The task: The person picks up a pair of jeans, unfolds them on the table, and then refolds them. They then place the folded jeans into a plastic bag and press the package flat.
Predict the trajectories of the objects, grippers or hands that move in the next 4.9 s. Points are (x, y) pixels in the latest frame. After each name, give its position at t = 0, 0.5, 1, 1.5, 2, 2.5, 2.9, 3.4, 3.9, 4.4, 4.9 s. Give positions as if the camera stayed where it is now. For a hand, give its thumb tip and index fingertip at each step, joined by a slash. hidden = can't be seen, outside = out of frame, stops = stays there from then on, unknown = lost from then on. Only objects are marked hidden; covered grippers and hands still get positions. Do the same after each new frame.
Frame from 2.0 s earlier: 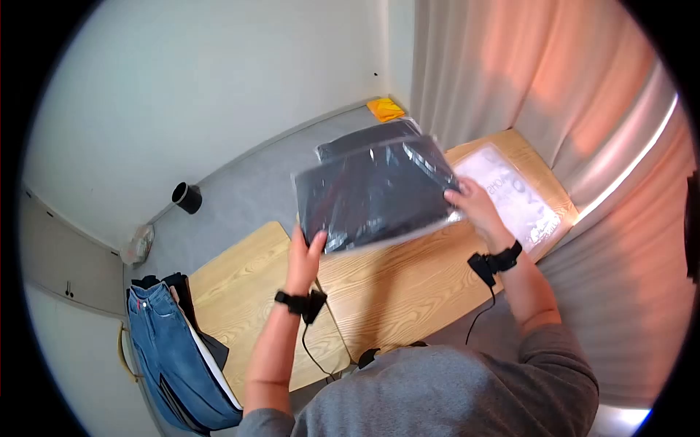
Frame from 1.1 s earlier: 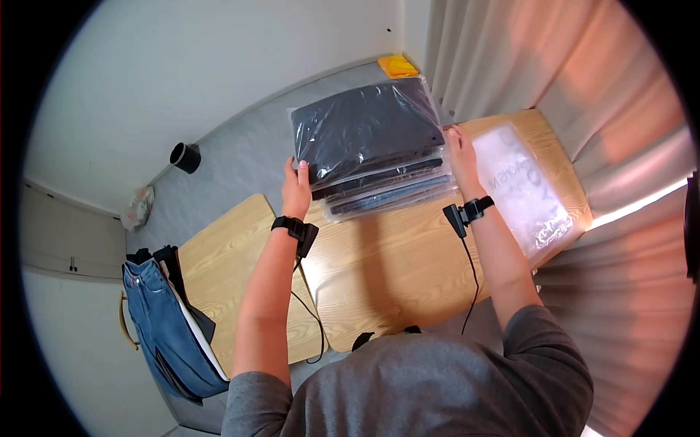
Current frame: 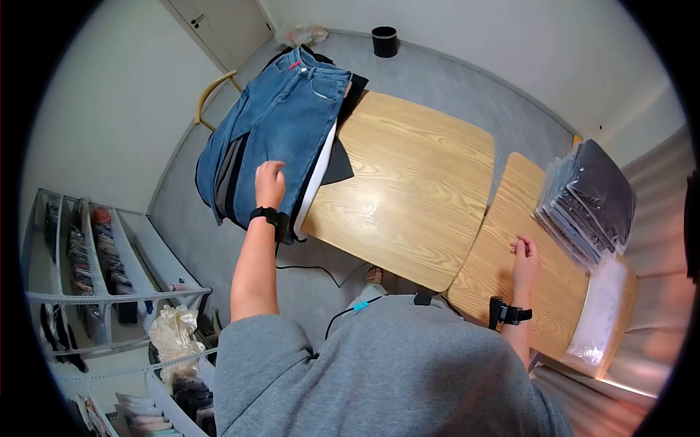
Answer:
blue jeans with red back pocket: (279, 126) (277, 131) (279, 128) (280, 133) (329, 190) (346, 196) (351, 211) (485, 297) (533, 426) outside outside
left hand: (278, 168)/(281, 162) (297, 194)/(290, 187) (293, 184)/(288, 184) (321, 182)/(325, 175) (321, 167)/(322, 160) (337, 137)/(325, 117) (352, 155)/(347, 150) (498, 270)/(498, 257) outside/(560, 436) (531, 436)/(544, 428) (528, 410)/(541, 400)
right hand: (520, 239)/(517, 235) (464, 231)/(460, 227) (453, 226)/(451, 223) (373, 196)/(369, 198) (385, 230)/(385, 228) (383, 249)/(382, 246) (388, 261)/(386, 257) (513, 368)/(514, 356) outside outside outside

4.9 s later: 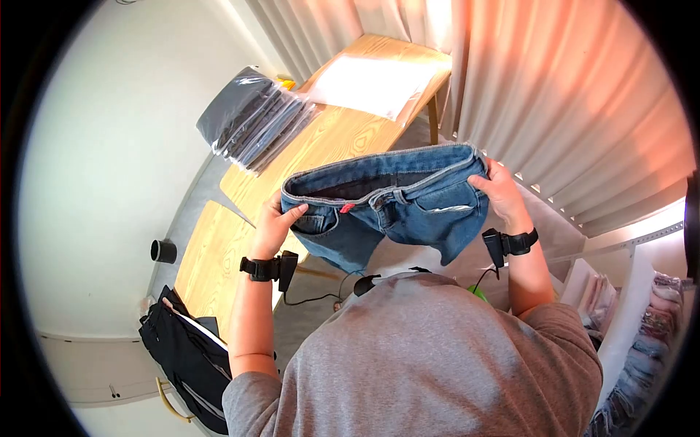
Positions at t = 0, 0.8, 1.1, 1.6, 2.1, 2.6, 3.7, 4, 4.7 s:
blue jeans with red back pocket: (385, 208) (385, 188) (392, 161) (392, 193) (393, 198) (393, 160) (405, 156) (407, 195) (407, 186)
left hand: (306, 203)/(305, 186) (304, 152)/(309, 149) (308, 136)/(305, 132) (312, 178)/(307, 163) (309, 199)/(303, 190) (334, 129)/(324, 132) (413, 156)/(406, 141) (412, 183)/(410, 156) (373, 160)/(360, 145)
right hand: (469, 172)/(462, 160) (454, 136)/(449, 134) (464, 122)/(459, 119) (480, 157)/(473, 144) (481, 155)/(484, 147) (440, 119)/(449, 110) (408, 159)/(416, 126) (411, 174)/(403, 135) (447, 178)/(448, 149)

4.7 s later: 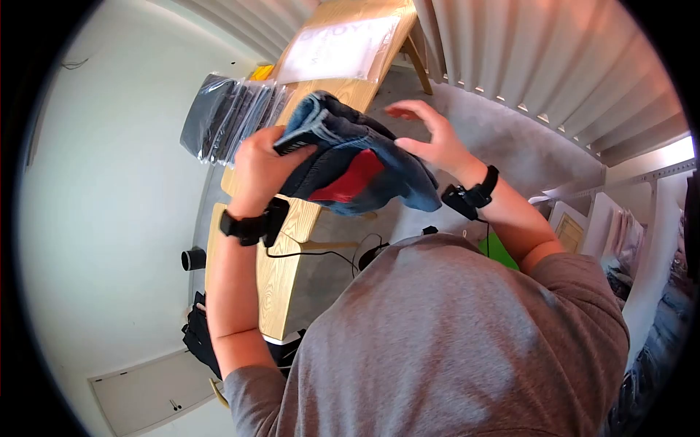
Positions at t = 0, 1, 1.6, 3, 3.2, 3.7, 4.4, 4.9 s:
blue jeans with red back pocket: (352, 162) (271, 211) (240, 257) (246, 269) (266, 258) (261, 252) (264, 220) (277, 203)
left hand: (307, 147)/(291, 135) (142, 235)/(114, 220) (86, 291)/(67, 284) (237, 337)/(234, 344) (236, 330)/(225, 332) (280, 296)/(266, 289) (290, 268)/(276, 256) (290, 266)/(282, 259)
right hand: (399, 140)/(394, 106) (411, 205)/(406, 198) (402, 206)/(400, 202) (255, 180)/(249, 175) (287, 192)/(287, 186) (291, 148)/(295, 133) (284, 115)/(288, 111) (320, 99)/(324, 92)

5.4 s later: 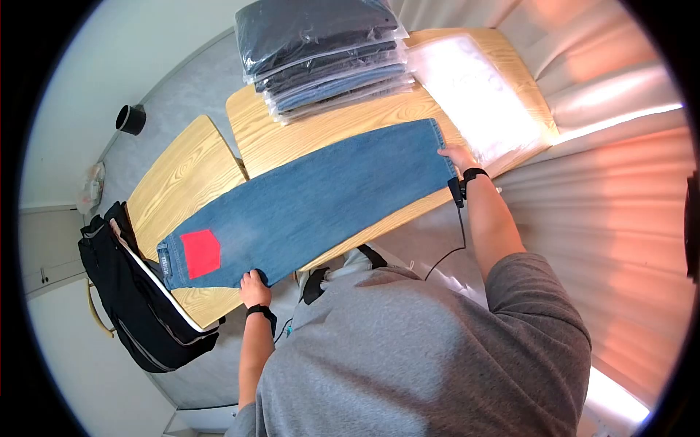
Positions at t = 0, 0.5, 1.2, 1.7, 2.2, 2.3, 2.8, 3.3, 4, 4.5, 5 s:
blue jeans with red back pocket: (308, 205) (308, 200) (315, 196) (315, 196) (305, 204) (304, 206) (293, 220) (281, 216) (264, 224) (263, 229) (256, 229)
left hand: (258, 280)/(255, 275) (240, 190)/(237, 179) (261, 178)/(255, 184) (256, 177)/(249, 185) (225, 201)/(218, 202) (221, 201)/(213, 203) (215, 234)/(197, 228) (216, 249)/(200, 244) (172, 242)/(167, 240) (203, 266)/(200, 260) (259, 275)/(258, 268)
right hand: (436, 145)/(437, 149) (429, 119)/(424, 125) (428, 120)/(424, 130) (430, 120)/(431, 133) (438, 155)/(442, 154) (437, 153)/(442, 151) (432, 155)/(444, 162) (432, 144)/(447, 143) (279, 179)/(278, 161) (275, 184)/(275, 164) (282, 278)/(269, 263)

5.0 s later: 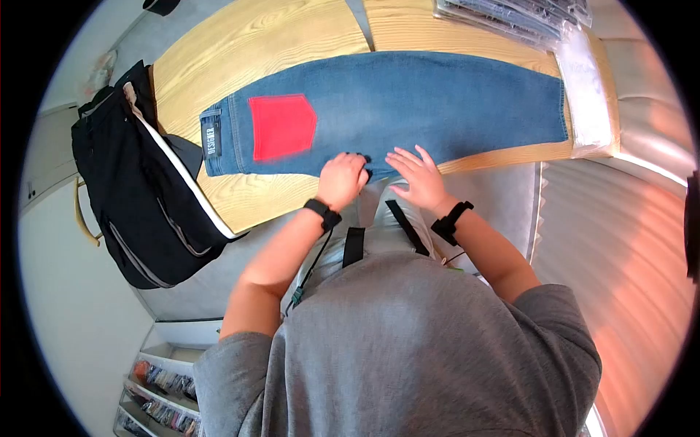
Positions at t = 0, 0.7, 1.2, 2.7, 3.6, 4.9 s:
blue jeans with red back pocket: (381, 111) (387, 114) (393, 106) (377, 108) (420, 103) (430, 100)
left hand: (364, 170)/(363, 161) (323, 170)/(330, 155) (338, 167)/(336, 155) (294, 141)/(287, 151) (375, 136)/(367, 106) (374, 138)/(367, 106)
right hand: (396, 181)/(388, 157) (429, 160)/(420, 144) (440, 146)/(433, 133) (437, 110)/(444, 117) (471, 118)/(474, 123) (566, 123)/(556, 117)

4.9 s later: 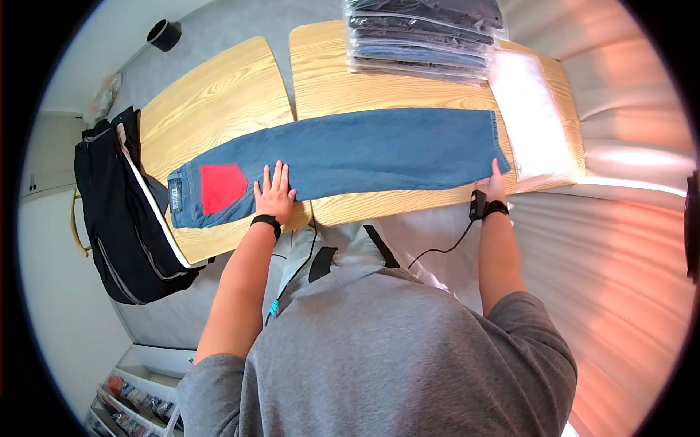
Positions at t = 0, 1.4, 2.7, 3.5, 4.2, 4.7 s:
blue jeans with red back pocket: (339, 153) (274, 170) (281, 167) (268, 170) (259, 170) (259, 171)
left hand: (291, 190)/(284, 163) (284, 193)/(277, 167) (282, 195)/(289, 174) (280, 195)/(287, 174) (182, 202)/(164, 200) (161, 199)/(169, 198)
right hand: (496, 155)/(487, 151) (309, 195)/(285, 179) (397, 191)/(397, 167) (284, 128)/(282, 120) (278, 181)/(280, 158) (282, 181)/(282, 158)

